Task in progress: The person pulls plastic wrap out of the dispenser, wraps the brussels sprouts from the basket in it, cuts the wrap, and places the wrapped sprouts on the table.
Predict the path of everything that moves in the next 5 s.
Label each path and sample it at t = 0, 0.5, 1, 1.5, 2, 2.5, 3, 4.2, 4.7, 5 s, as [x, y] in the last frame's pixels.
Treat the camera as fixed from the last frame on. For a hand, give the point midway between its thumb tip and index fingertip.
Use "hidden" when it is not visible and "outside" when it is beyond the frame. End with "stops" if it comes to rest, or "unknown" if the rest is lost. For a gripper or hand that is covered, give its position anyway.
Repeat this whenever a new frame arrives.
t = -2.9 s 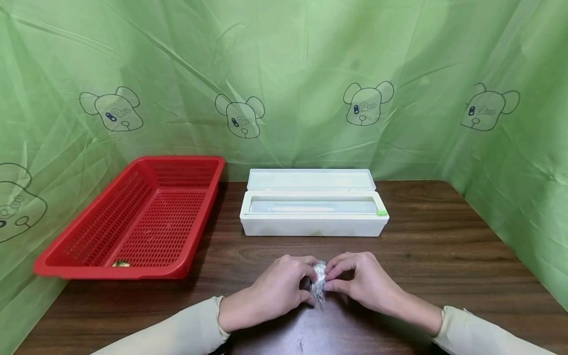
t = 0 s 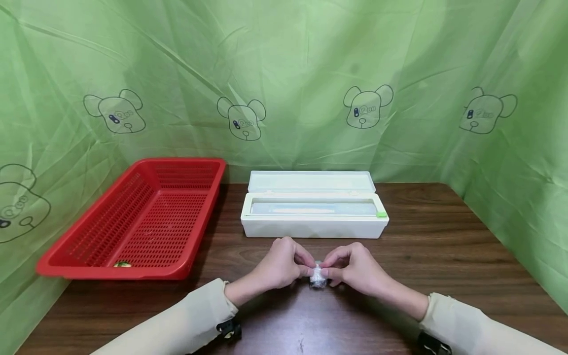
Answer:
plastic-wrapped brussels sprout: [318, 277] [318, 275] [318, 264] [320, 267] [320, 269] [319, 269] [330, 266] [401, 252] [416, 246] [421, 245]
left hand: [314, 274] [313, 274] [314, 268] [317, 269] [319, 274] [318, 273] [326, 268] [384, 262] [393, 260] [397, 260]
right hand: [319, 275] [320, 271] [321, 267] [322, 272] [319, 273] [318, 273] [331, 270] [406, 252] [422, 247] [427, 246]

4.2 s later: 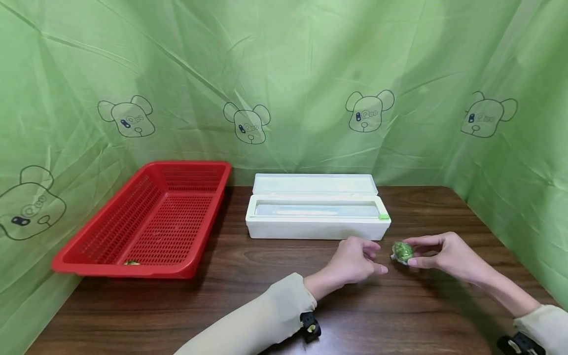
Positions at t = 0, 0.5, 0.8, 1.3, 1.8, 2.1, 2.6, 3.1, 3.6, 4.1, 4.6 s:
plastic-wrapped brussels sprout: [402, 252] [417, 248] [423, 246] [422, 247] stops
left hand: [385, 263] [394, 260] [398, 261] [399, 264] [396, 265] [390, 269] [377, 285] [352, 300] [295, 268] [225, 225] [179, 221]
right hand: [408, 253] [424, 249] [429, 248] [429, 248] [429, 247] [427, 244] [381, 284] [352, 300] [344, 301] [343, 300] [345, 296]

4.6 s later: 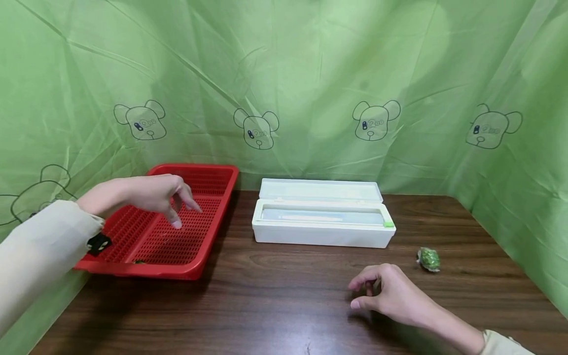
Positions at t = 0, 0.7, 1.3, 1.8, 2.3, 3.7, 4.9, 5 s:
bare brussels sprout: [140, 262] [140, 262] [140, 262] [144, 262] [150, 257] [173, 234] [180, 236] [180, 236]
left hand: [189, 222] [155, 246] [143, 261] [141, 264] [144, 260] [166, 237] [229, 201] [241, 205]

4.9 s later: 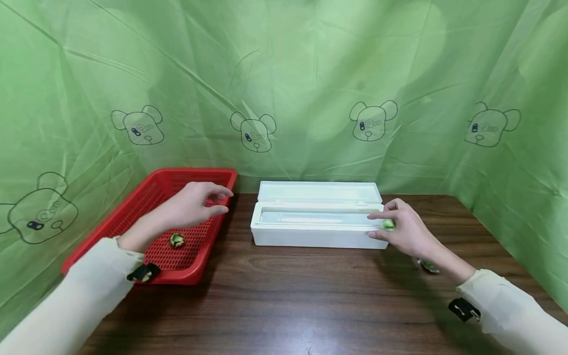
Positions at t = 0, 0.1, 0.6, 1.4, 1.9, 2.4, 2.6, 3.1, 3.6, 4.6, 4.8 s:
clear plastic wrap sheet: hidden hidden hidden hidden [321, 222] [321, 219] [321, 217] [320, 213] [320, 210] [321, 204] [321, 204]
left hand: [227, 204] [238, 208] [275, 220] [268, 223] [268, 223] [268, 216] [268, 213] [268, 206] [267, 201] [265, 190] [264, 189]
right hand: [369, 228] [369, 228] [373, 227] [375, 230] [373, 229] [374, 226] [374, 222] [373, 210] [373, 205] [377, 194] [378, 192]

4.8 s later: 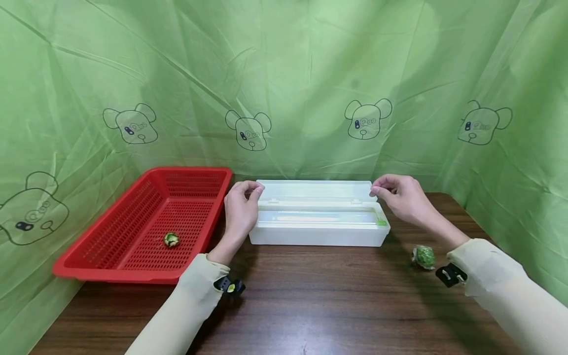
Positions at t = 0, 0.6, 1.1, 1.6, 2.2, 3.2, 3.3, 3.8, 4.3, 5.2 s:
clear plastic wrap sheet: [316, 202] [318, 199] [318, 197] [319, 195] [320, 192] [321, 190] [321, 190] [321, 192] [323, 199] [323, 238]
left hand: [259, 187] [258, 181] [257, 176] [256, 172] [254, 167] [251, 163] [250, 163] [248, 165] [244, 178] [241, 243]
right hand: [373, 190] [376, 183] [380, 177] [382, 173] [386, 168] [395, 165] [397, 165] [404, 168] [415, 186] [418, 257]

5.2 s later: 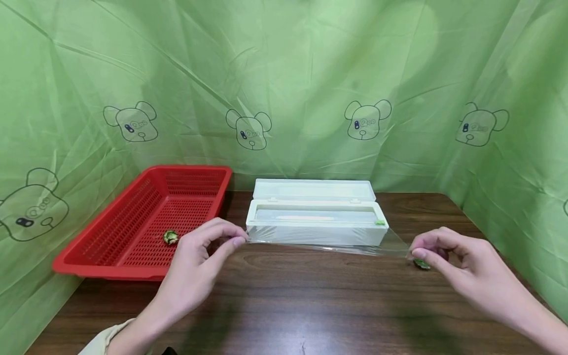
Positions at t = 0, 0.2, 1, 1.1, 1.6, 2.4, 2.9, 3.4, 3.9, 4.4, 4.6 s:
clear plastic wrap sheet: [323, 236] [323, 246] [320, 271] stops
left hand: [243, 240] [244, 260] [252, 310] [253, 311] [256, 313] [255, 313] [257, 295] [259, 287] [257, 280] stops
right hand: [417, 255] [413, 271] [400, 311] [397, 313] [386, 317] [382, 317] [378, 307] [379, 286] [378, 283] stops

